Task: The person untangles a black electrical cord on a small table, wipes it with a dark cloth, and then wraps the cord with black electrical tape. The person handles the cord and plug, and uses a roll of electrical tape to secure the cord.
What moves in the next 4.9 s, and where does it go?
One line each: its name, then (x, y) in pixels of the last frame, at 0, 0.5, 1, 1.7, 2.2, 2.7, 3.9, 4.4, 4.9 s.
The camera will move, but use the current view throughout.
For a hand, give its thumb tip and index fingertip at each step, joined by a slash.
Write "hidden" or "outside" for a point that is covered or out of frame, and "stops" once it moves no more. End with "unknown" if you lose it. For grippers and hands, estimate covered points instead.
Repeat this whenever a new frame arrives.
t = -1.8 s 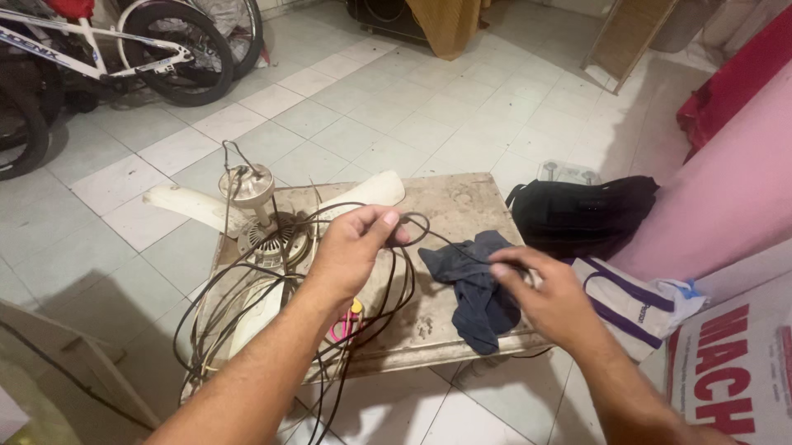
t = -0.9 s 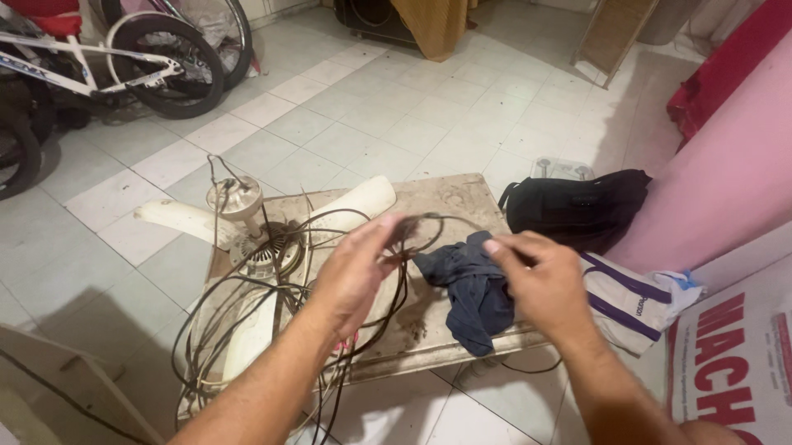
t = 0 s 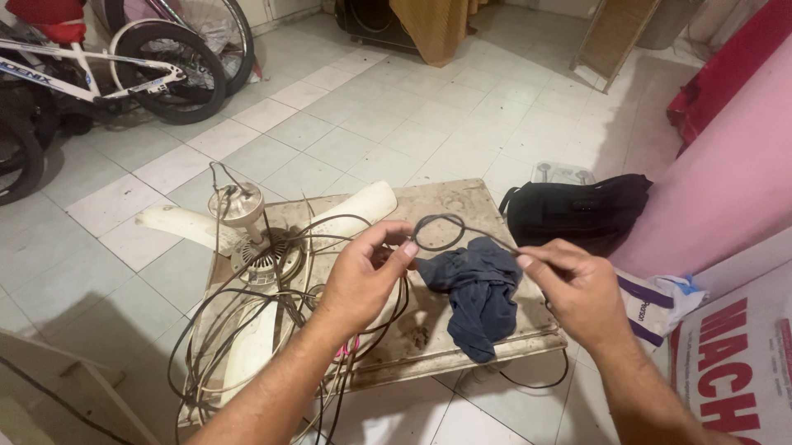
black electrical cord with plug: (413, 240) (421, 243) (423, 247) (443, 254) (423, 268) (398, 274) (423, 289) (405, 289) (427, 292)
left hand: (415, 250)/(415, 234) (419, 256)/(424, 250) (419, 250)/(419, 245) (436, 254)/(436, 246) (417, 251)/(417, 263) (383, 224)/(396, 231) (422, 264)/(422, 269) (402, 238)/(395, 203) (422, 273)/(433, 258)
right hand: (523, 262)/(518, 252) (500, 275)/(496, 262) (485, 272)/(477, 236) (462, 269)/(458, 260) (481, 259)/(475, 252) (486, 262)/(482, 254) (477, 278)/(472, 269) (493, 273)/(490, 265) (480, 276)/(475, 268)

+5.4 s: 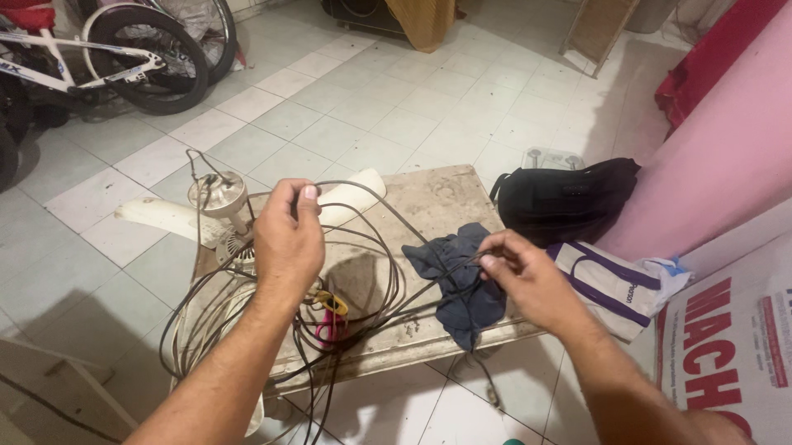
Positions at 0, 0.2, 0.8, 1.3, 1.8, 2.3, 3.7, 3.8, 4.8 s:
black electrical cord with plug: (390, 266) (390, 265) (391, 266) (390, 267) (385, 274) (377, 272) (388, 260) (388, 260) (383, 235)
left hand: (308, 190)/(315, 198) (308, 190)/(315, 198) (323, 183)/(332, 185) (346, 196)/(328, 142) (370, 230)/(381, 220) (323, 183)/(330, 176) (337, 200)/(349, 208) (329, 197)/(341, 203) (379, 226)/(390, 230)
right hand: (483, 263)/(479, 257) (462, 273)/(468, 261) (440, 286)/(436, 281) (446, 289)/(441, 285) (447, 290)/(441, 260) (424, 325)/(416, 299) (479, 271)/(466, 267) (477, 274)/(463, 271) (456, 286)/(441, 233)

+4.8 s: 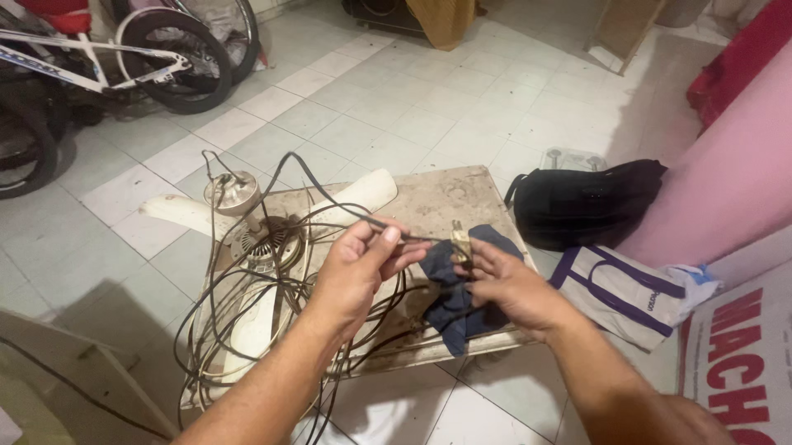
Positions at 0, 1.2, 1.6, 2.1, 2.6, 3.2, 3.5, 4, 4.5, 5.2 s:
black electrical cord with plug: (396, 239) (417, 192) (430, 181) (429, 163) (412, 247) (419, 246) (411, 242) (418, 241) (374, 236) (385, 237)
dark blue cloth: (460, 290) (460, 290) (460, 290) (460, 290) (483, 269) (517, 244) (500, 246) (521, 261) (463, 219) (492, 220)
left hand: (391, 230)/(402, 234) (470, 209)/(466, 207) (461, 195)/(458, 198) (466, 185)/(462, 185) (464, 273)/(445, 256) (503, 250)/(484, 229) (478, 232)/(470, 228) (498, 252)/(494, 252) (433, 213)/(428, 209) (462, 210)/(455, 203)
right hand: (469, 291)/(456, 237) (505, 278)/(488, 261) (559, 248)/(507, 247) (503, 268)/(492, 254) (528, 251)/(502, 249) (507, 267)/(508, 246) (496, 282)/(498, 260) (495, 291)/(504, 240) (518, 276)/(514, 257) (517, 280)/(512, 288)

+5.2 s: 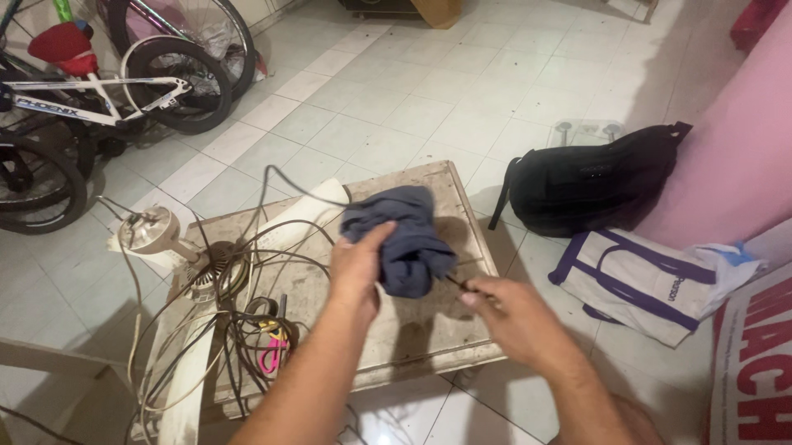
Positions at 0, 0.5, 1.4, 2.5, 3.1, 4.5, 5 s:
black electrical cord with plug: (309, 260) (309, 258) (342, 271) (334, 278) (339, 277) (345, 231) (359, 227)
dark blue cloth: (401, 240) (392, 238) (419, 261) (401, 258) (431, 238) (402, 262) (372, 266)
left hand: (393, 223)/(391, 214) (377, 224)/(374, 215) (406, 240)/(407, 231) (396, 234)/(397, 229) (450, 243)/(445, 225) (300, 121)/(303, 124) (310, 114)/(315, 120)
right hand: (462, 297)/(463, 303) (497, 275)/(497, 257) (489, 258)/(479, 260) (433, 306)/(429, 301) (430, 271)/(426, 266) (427, 317)/(435, 264) (443, 330)/(433, 266)

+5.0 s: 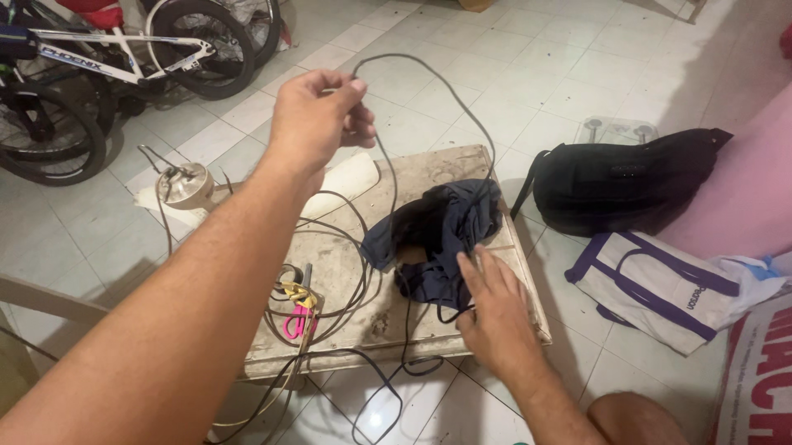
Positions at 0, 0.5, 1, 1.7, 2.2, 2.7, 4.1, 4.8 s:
black electrical cord with plug: (394, 204) (425, 245) (422, 272) (411, 176) (349, 250) (359, 280) (294, 296) (294, 227)
left hand: (356, 80)/(359, 88) (397, 100)/(390, 89) (413, 323)/(425, 317) (357, 158)/(374, 158) (391, 109)/(394, 105) (298, 106)/(321, 108) (288, 311)/(301, 307) (192, 303)/(198, 296)
right hand: (467, 316)/(463, 251) (420, 283)/(412, 294) (485, 207)/(465, 214) (482, 212)/(474, 213) (381, 285)/(395, 234) (415, 201)/(394, 224) (317, 289)/(318, 273) (415, 171)/(416, 169)

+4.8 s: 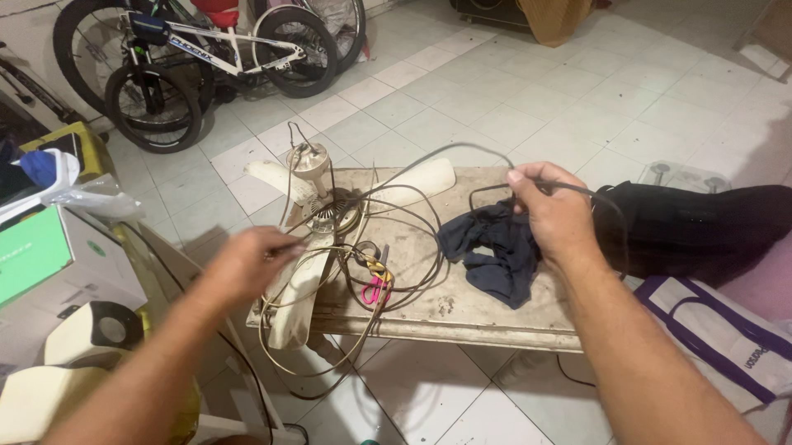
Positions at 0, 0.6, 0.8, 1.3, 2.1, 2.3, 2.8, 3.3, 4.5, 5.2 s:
black electrical cord with plug: (396, 210) (421, 200) (422, 218) (404, 238) (437, 201) (416, 205) (410, 246) (413, 217) (429, 246) (429, 240)
dark blue cloth: (495, 247) (495, 247) (495, 247) (495, 247) (495, 247) (495, 247) (495, 247) (495, 247) (565, 225) (490, 231)
left hand: (303, 259)/(304, 256) (424, 222)/(421, 212) (419, 224)/(429, 233) (351, 212)/(360, 209) (469, 216)/(474, 227) (421, 199)/(425, 207) (352, 201)/(350, 186) (456, 263)/(459, 250) (421, 263)/(429, 255) (424, 254)/(432, 253)
right hand: (508, 177)/(508, 176) (482, 209)/(479, 204) (485, 240)/(481, 234) (527, 232)/(520, 214) (501, 240)/(479, 226) (554, 247)/(530, 239) (531, 252)/(516, 254) (480, 256)/(468, 252) (603, 211)/(595, 204) (499, 271)/(496, 229)

